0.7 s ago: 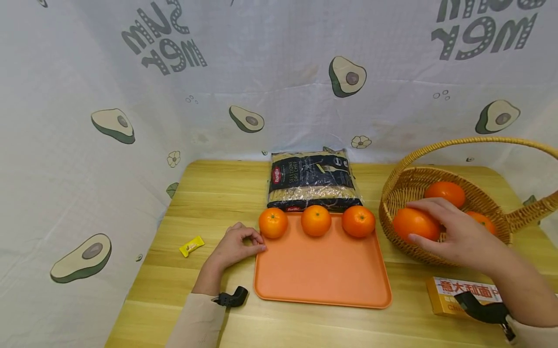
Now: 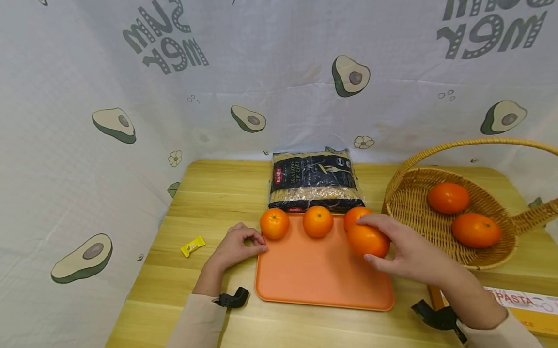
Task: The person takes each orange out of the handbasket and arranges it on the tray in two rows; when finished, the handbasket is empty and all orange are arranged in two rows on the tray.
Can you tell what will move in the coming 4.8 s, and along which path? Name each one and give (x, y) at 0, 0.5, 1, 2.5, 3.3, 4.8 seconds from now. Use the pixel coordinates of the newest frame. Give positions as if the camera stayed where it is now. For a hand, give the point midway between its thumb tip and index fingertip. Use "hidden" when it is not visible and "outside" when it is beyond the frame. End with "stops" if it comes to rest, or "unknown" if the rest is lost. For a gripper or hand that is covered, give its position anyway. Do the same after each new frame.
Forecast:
orange: (369, 242) (346, 254) (320, 261) (274, 281) stops
right hand: (372, 242) (349, 257) (326, 263) (279, 283) (275, 286) (321, 249)

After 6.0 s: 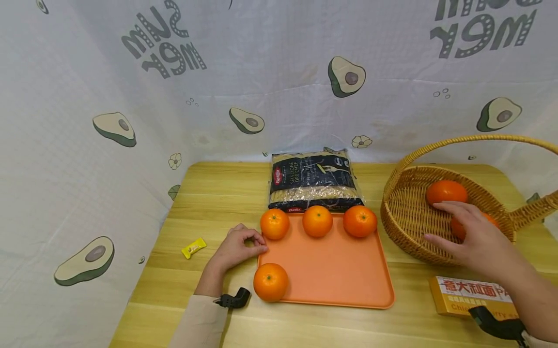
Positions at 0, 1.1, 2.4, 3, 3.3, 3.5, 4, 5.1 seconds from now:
orange: (475, 226) (473, 225) (471, 226) (469, 227) (465, 222) (458, 218) (440, 215) (399, 229)
right hand: (442, 223) (469, 228) (473, 229) (469, 228) (466, 224) (461, 222) (443, 221) (402, 236)

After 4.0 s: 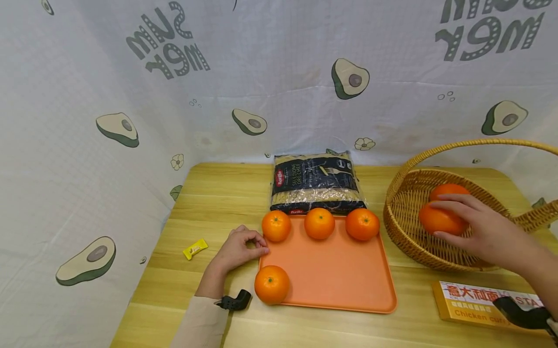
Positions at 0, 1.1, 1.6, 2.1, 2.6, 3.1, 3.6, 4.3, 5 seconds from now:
orange: (444, 219) (402, 232) (376, 245) (357, 259) (338, 267) (328, 278) (324, 284) stops
right hand: (447, 225) (405, 240) (381, 251) (360, 264) (341, 270) (330, 281) (325, 288) stops

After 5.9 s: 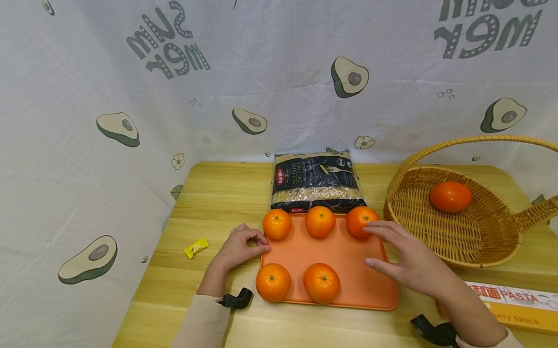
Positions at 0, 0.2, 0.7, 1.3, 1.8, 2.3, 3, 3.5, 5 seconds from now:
right hand: (375, 249) (389, 242) (428, 221) (461, 208) (466, 198) (467, 200) (464, 198) (464, 199) (455, 200)

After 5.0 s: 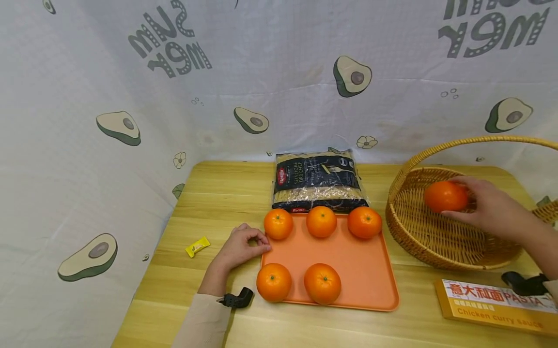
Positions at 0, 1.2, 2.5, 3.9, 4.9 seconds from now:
orange: (447, 197) (419, 219) (372, 231) (374, 248) (378, 276)
right hand: (459, 200) (436, 224) (384, 235) (381, 249) (383, 279)

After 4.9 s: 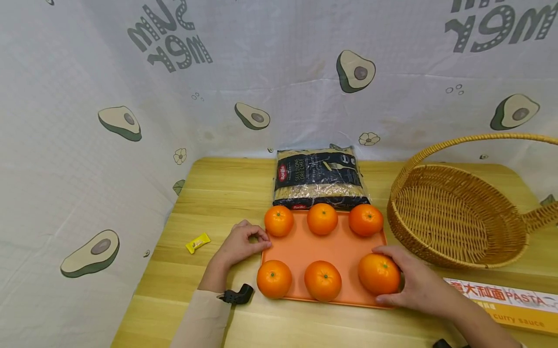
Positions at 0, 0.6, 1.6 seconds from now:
right hand: (384, 277) (379, 288) unknown

